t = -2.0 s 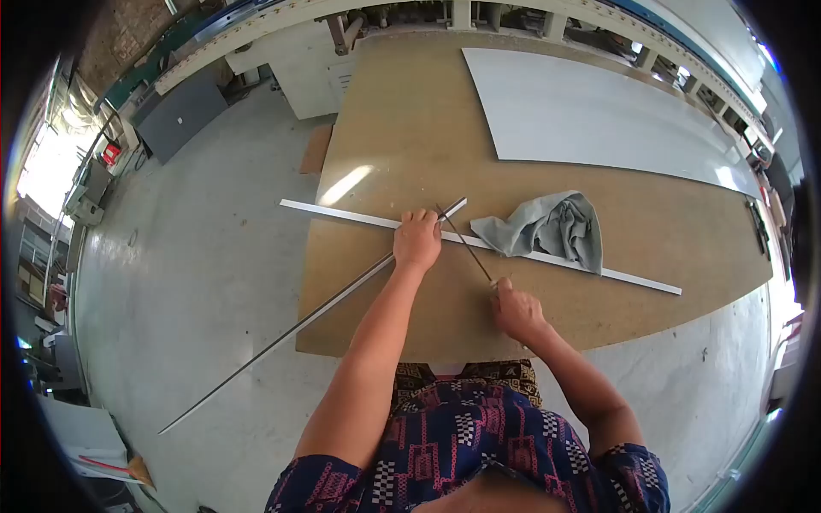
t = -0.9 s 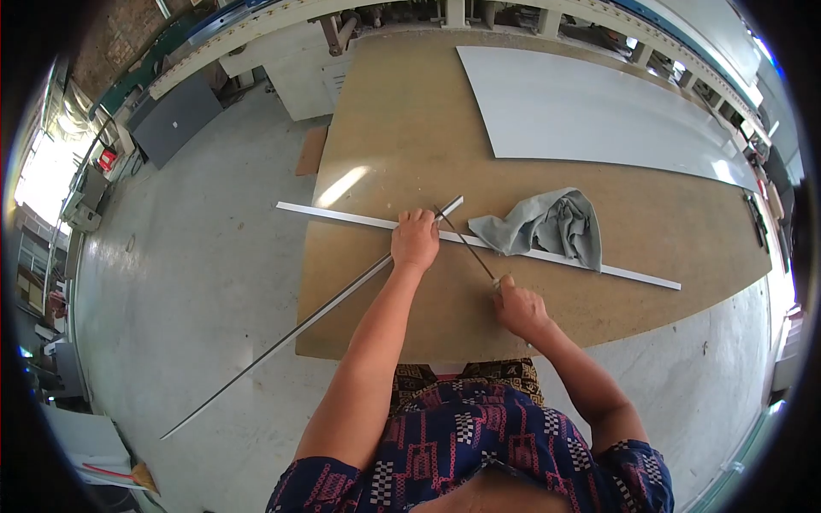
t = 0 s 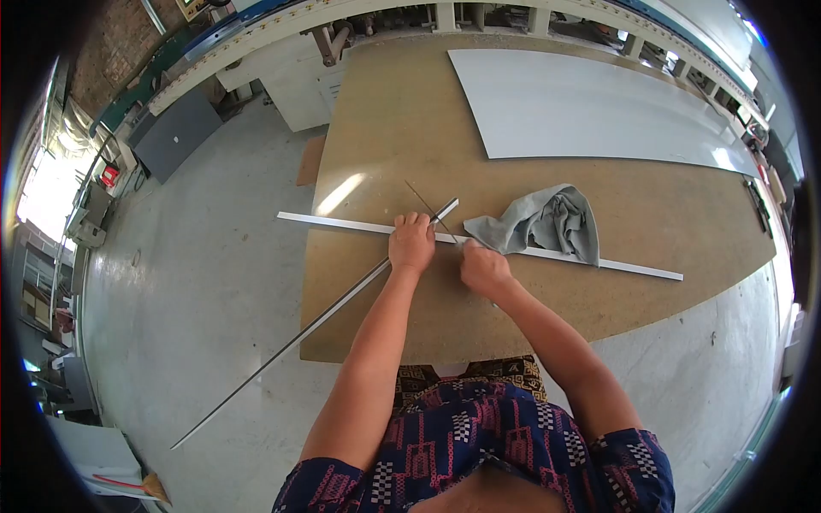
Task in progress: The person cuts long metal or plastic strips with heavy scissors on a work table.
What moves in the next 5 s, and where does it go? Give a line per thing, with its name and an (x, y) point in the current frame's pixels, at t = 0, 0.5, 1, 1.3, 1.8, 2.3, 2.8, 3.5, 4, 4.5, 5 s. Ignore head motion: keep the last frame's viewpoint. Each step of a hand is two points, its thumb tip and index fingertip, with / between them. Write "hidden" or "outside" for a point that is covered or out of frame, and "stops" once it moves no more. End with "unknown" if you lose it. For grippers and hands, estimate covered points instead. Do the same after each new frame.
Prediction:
thin-bladed hand saw: (449, 232) (445, 228) (445, 227) (472, 257) (478, 262) (450, 233) (443, 226) (470, 254) (460, 243) (454, 235) (454, 234)
right hand: (468, 261)/(473, 251) (464, 254)/(468, 246) (466, 256)/(470, 247) (492, 288)/(496, 279) (498, 290)/(500, 280) (469, 257)/(472, 252) (465, 254)/(467, 246) (490, 282)/(494, 272) (483, 273)/(485, 265) (476, 265)/(479, 258) (475, 262)/(478, 256)

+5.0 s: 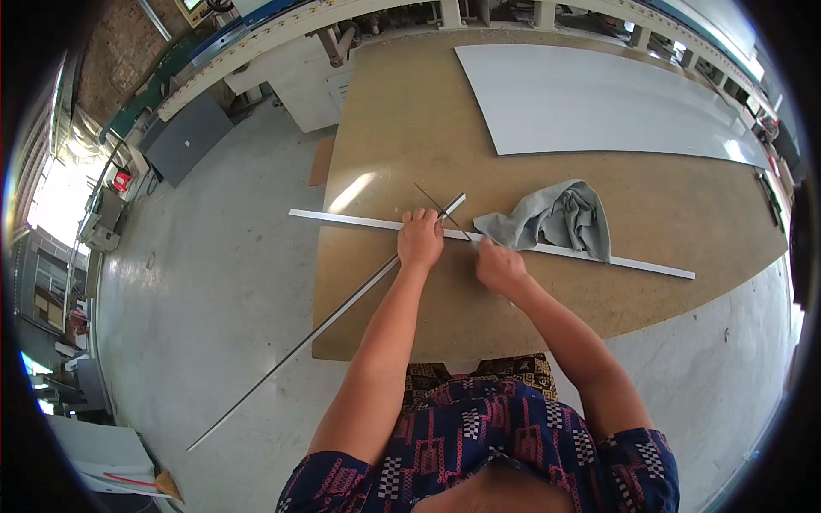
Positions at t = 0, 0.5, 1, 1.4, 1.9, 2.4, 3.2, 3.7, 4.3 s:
right hand: (485, 260)/(488, 253) (475, 255)/(478, 246) (473, 249)/(476, 244) (479, 254)/(482, 248) (488, 259)/(490, 252) (495, 268)/(497, 260) (473, 247)/(475, 240) (471, 248)/(474, 241) (484, 261)/(487, 254)

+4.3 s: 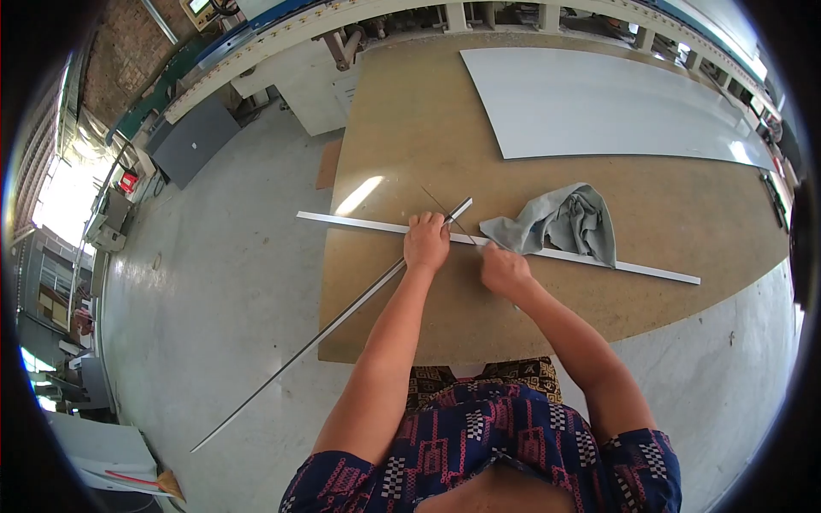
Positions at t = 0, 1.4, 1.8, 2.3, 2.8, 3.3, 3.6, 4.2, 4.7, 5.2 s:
thin-bladed hand saw: (468, 236) (466, 234) (484, 250) (482, 249) (476, 244) (466, 234) (465, 232) (460, 227) (461, 229) (475, 241)
right hand: (490, 265)/(493, 258) (486, 257)/(489, 250) (507, 280)/(509, 272) (503, 276)/(504, 267) (498, 271)/(501, 264) (490, 264)/(492, 256) (487, 260)/(489, 252) (483, 255)/(485, 248) (485, 257)/(487, 252) (499, 267)/(501, 261)

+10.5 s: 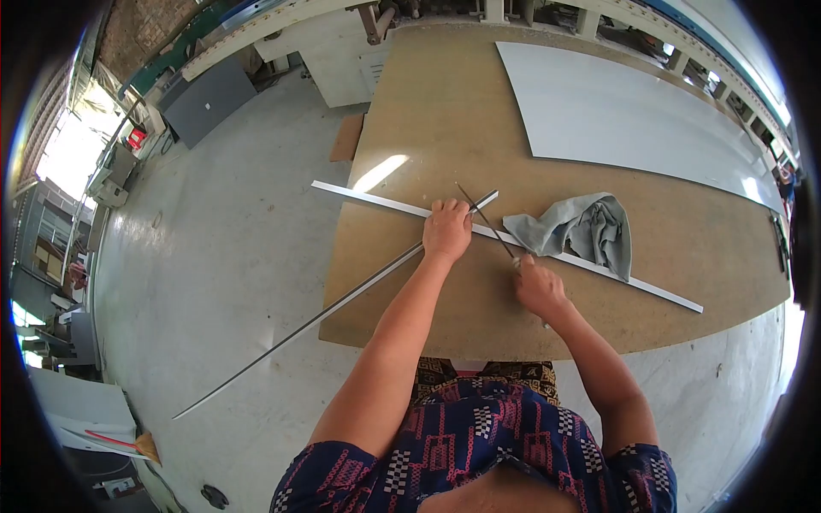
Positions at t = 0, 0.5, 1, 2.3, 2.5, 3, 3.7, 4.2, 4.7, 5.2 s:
thin-bladed hand saw: (503, 242) (498, 237) (489, 225) (497, 236) (480, 215) (483, 219) (492, 230) (485, 220) stops
right hand: (520, 274)/(525, 267) (515, 270)/(520, 263) (506, 256)/(510, 250) (520, 271)/(523, 265) (496, 243)/(500, 236) (501, 249)/(507, 242) (509, 262)/(514, 253) (501, 251)/(506, 244) stops

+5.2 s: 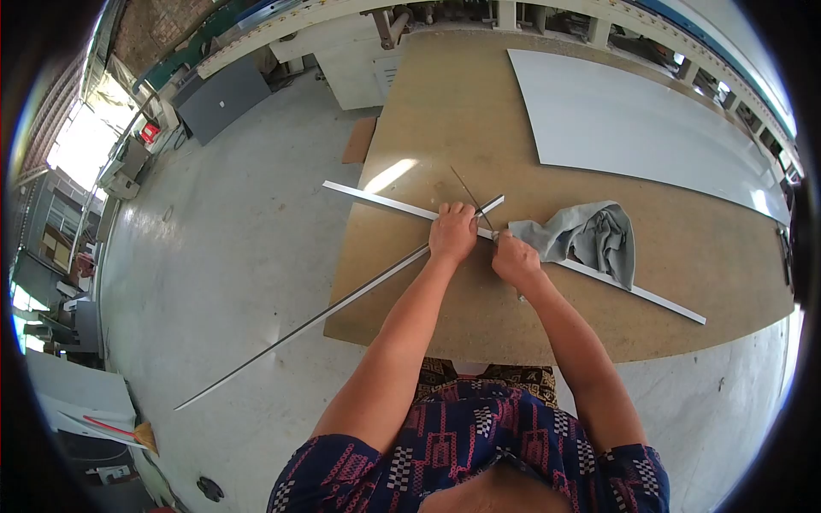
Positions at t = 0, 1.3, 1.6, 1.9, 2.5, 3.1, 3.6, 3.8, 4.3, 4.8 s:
thin-bladed hand saw: (488, 221) (487, 221) (487, 220) (487, 221) (487, 221) (486, 220) (486, 219) (487, 218) (487, 221) (496, 235)
right hand: (502, 250)/(506, 244) (499, 254)/(509, 244) (498, 253)/(509, 244) (498, 251)/(509, 244) (497, 252)/(510, 243) (499, 254)/(509, 243) (500, 254)/(510, 243) (499, 253)/(510, 243) (502, 253)/(510, 243) (513, 269)/(520, 260)

